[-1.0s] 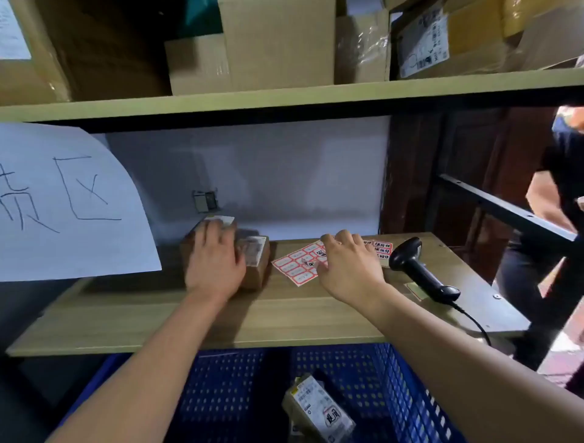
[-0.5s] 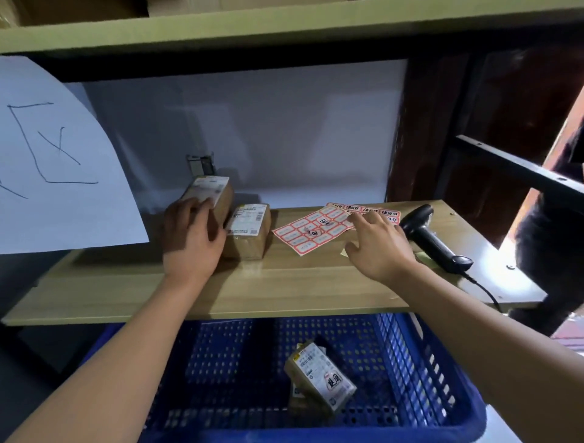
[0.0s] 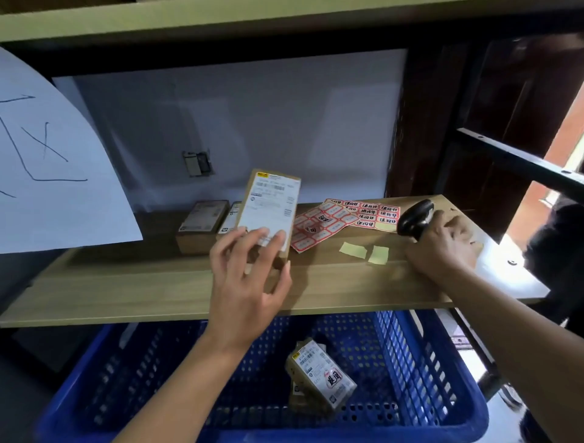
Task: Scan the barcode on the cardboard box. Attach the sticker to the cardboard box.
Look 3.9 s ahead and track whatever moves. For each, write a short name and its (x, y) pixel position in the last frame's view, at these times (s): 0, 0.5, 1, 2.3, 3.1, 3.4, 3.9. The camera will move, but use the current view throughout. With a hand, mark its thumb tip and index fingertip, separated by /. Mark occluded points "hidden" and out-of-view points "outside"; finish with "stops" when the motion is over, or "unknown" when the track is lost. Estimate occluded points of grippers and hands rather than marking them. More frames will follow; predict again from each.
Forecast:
small cardboard box with white shipping label: (268, 213) (289, 222) (270, 216) (275, 241) (263, 246) (241, 254) (266, 246)
black handheld barcode scanner: (429, 228) (429, 199) (339, 230) (428, 219) (429, 227) stops
left hand: (277, 259)/(271, 234) (292, 277)/(292, 255) (280, 267)/(281, 250) (289, 292)/(282, 267) (281, 296)/(272, 268) (266, 310)/(254, 280) (283, 293)/(276, 266)
right hand: (410, 244)/(436, 223) (416, 205)/(423, 210) (321, 206)/(318, 236) (415, 233)/(434, 218) (343, 206)/(338, 210) (312, 226)/(301, 223) (314, 222)/(312, 224)

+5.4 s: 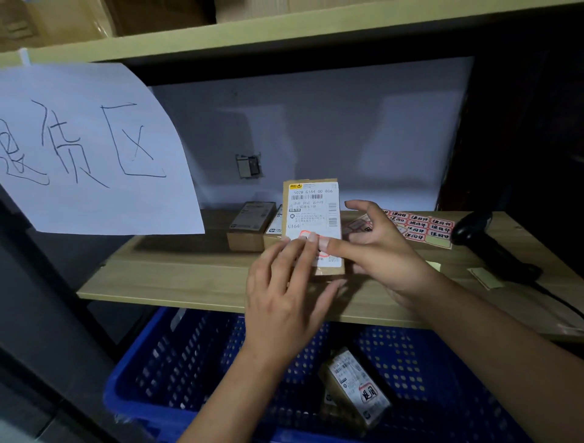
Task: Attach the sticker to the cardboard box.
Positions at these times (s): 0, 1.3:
small cardboard box with white shipping label: (313, 226) (346, 343)
red-bordered sticker with handwriting: (315, 245) (343, 357)
left hand: (333, 275)/(301, 238) (329, 392)/(344, 362)
right hand: (321, 245)/(340, 207) (356, 360)/(372, 266)

